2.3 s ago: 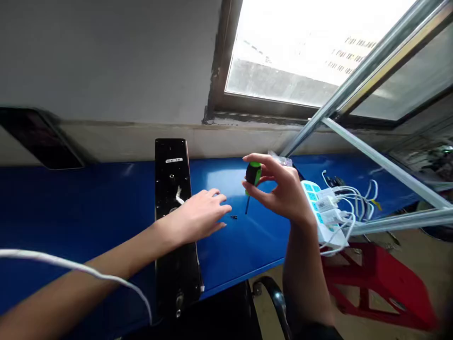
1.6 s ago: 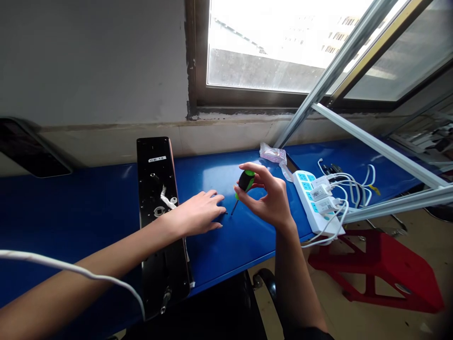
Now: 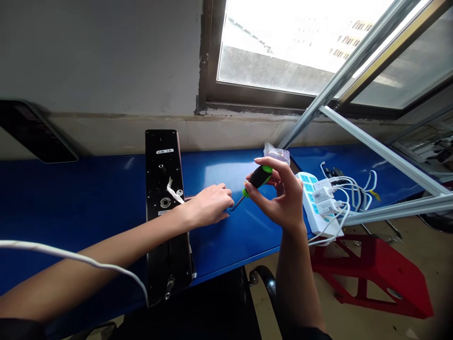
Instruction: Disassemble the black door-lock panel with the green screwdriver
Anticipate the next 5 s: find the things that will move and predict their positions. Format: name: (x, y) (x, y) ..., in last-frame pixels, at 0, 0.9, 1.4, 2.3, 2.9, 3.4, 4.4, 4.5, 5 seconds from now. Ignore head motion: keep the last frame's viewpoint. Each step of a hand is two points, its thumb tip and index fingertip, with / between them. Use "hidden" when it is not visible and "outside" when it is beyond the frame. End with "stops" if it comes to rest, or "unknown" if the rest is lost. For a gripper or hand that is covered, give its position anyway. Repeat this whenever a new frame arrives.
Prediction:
green and black screwdriver: (256, 179) (259, 183) (260, 181) (197, 180) (165, 185) (168, 175) (172, 165) (170, 164) (156, 160)
small black screw: (231, 210) (232, 213) (230, 211) hidden hidden (156, 204) (133, 195) (133, 196) (123, 197)
left hand: (227, 215)/(228, 212) (225, 214)/(224, 217) (228, 216)/(226, 216) (186, 213)/(186, 217) (168, 217)/(167, 222) (173, 210)/(174, 194) (166, 205)/(172, 195) (166, 205)/(173, 194) (163, 204)/(173, 194)
right hand: (248, 188)/(256, 162) (250, 190)/(260, 166) (250, 187)/(262, 162) (193, 186)/(202, 149) (165, 193)/(152, 157) (171, 183)/(157, 148) (172, 172)/(160, 135) (171, 172)/(159, 135) (165, 166)/(152, 122)

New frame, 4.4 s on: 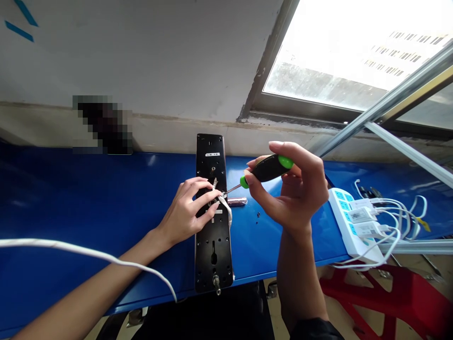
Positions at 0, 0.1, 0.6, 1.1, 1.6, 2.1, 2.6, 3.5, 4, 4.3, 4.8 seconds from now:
green and black screwdriver: (263, 172) (262, 171) (255, 166) (258, 161) (257, 168) (262, 169) (256, 163) (304, 203) (340, 227) (430, 308) hidden
small black screw: hidden hidden hidden hidden hidden hidden hidden (280, 230) (298, 249) (289, 279) outside
left hand: (215, 204)/(220, 195) (214, 204)/(221, 195) (211, 203)/(221, 195) (216, 197)/(222, 196) (215, 198)/(221, 197) (215, 198)/(221, 196) (216, 197)/(221, 196) (257, 227)/(254, 226) (263, 238)/(265, 232) (274, 264)/(269, 260) (273, 302)/(254, 289)
right hand: (250, 177)/(274, 147) (249, 176)/(274, 147) (258, 172)/(266, 135) (275, 159)/(267, 125) (258, 169)/(272, 144) (261, 169)/(269, 146) (270, 163)/(264, 128) (293, 207)/(312, 183) (318, 226)/(363, 208) (384, 293)/outside unknown

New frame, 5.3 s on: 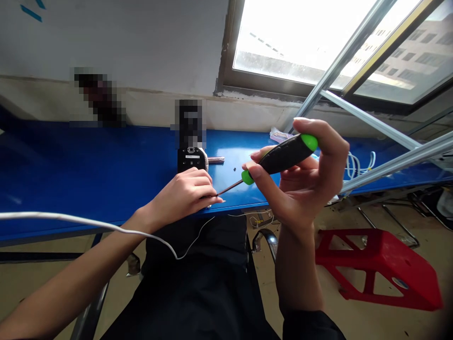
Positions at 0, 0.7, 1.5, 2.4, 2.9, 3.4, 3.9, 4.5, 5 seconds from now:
green and black screwdriver: (276, 161) (262, 170) (268, 175) (259, 181) (246, 175) (234, 178) (226, 181) (217, 180) (215, 183)
small black screw: (216, 195) (203, 199) (203, 202) (205, 199) (199, 195) (195, 198) (194, 198) (188, 200) (188, 204)
left hand: (222, 202)/(214, 201) (215, 205)/(207, 203) (210, 208)/(206, 208) (210, 206)/(204, 193) (203, 206)/(191, 168) (204, 204)/(203, 179) (204, 204)/(204, 184) (204, 205)/(205, 185) (204, 206)/(203, 178)
right hand: (258, 168)/(299, 129) (240, 175)/(281, 140) (246, 180)/(290, 151) (244, 182)/(289, 158) (231, 183)/(265, 152) (221, 188)/(249, 155) (210, 192)/(233, 160) (235, 181)/(223, 158) (222, 182)/(217, 165)

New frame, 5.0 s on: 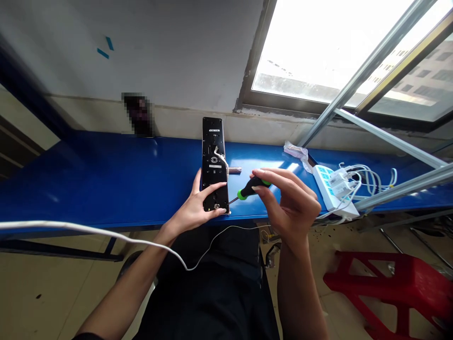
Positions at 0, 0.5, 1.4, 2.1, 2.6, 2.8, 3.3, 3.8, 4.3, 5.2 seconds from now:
green and black screwdriver: (251, 188) (251, 190) (250, 186) (249, 183) (251, 188) (248, 181) (278, 174) (288, 156) (284, 155) (282, 155)
left hand: (226, 211)/(225, 185) (226, 212)/(223, 186) (227, 212)/(223, 187) (227, 212)/(223, 187) (226, 211)/(223, 187) (226, 211)/(224, 185) (236, 190)/(237, 174) (245, 180)/(246, 179) (246, 182)/(251, 180) (246, 182)/(245, 181)
right hand: (255, 187)/(258, 172) (247, 190)/(255, 173) (257, 183)/(258, 166) (254, 183)/(256, 166) (247, 187)/(250, 171) (253, 185)/(249, 160) (265, 179)/(290, 152) (278, 160)/(297, 145) (275, 159)/(292, 144) (273, 159)/(289, 142)

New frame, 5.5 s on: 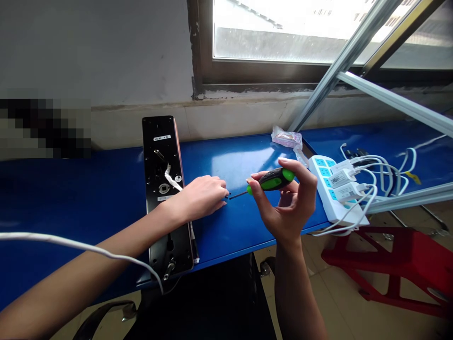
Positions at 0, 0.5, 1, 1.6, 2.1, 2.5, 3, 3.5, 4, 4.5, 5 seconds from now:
green and black screwdriver: (268, 181) (263, 187) (213, 211) (86, 313) outside outside hidden hidden hidden hidden outside
small black screw: (229, 198) (214, 200) (189, 217) (154, 256) (137, 278) (117, 302) outside outside outside outside outside
left hand: (223, 203)/(224, 201) (213, 202)/(212, 204) (189, 220)/(185, 225) (159, 261)/(160, 260) (151, 289)/(159, 270) (154, 288)/(160, 269) (158, 279)/(161, 236) stops
right hand: (253, 184)/(281, 164) (245, 187)/(285, 162) (195, 212)/(226, 177) unknown

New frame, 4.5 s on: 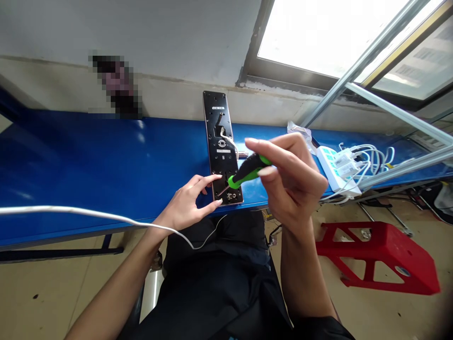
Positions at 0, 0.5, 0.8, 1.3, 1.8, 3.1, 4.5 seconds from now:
green and black screwdriver: (246, 171) (242, 165) (241, 170) (240, 168) (236, 170) (295, 128) (257, 114)
small black screw: hidden hidden hidden hidden hidden (266, 155) (218, 168)
left hand: (221, 201)/(221, 176) (221, 201)/(221, 177) (221, 202)/(221, 177) (221, 201)/(220, 176) (221, 201)/(221, 177) (257, 156)/(254, 159) (220, 170)/(218, 170)
right hand: (258, 171)/(253, 140) (263, 163)/(247, 129) (247, 171)/(244, 142) (261, 166)/(241, 136) (243, 176)/(234, 144) (285, 138)/(304, 112) (240, 134)/(274, 84)

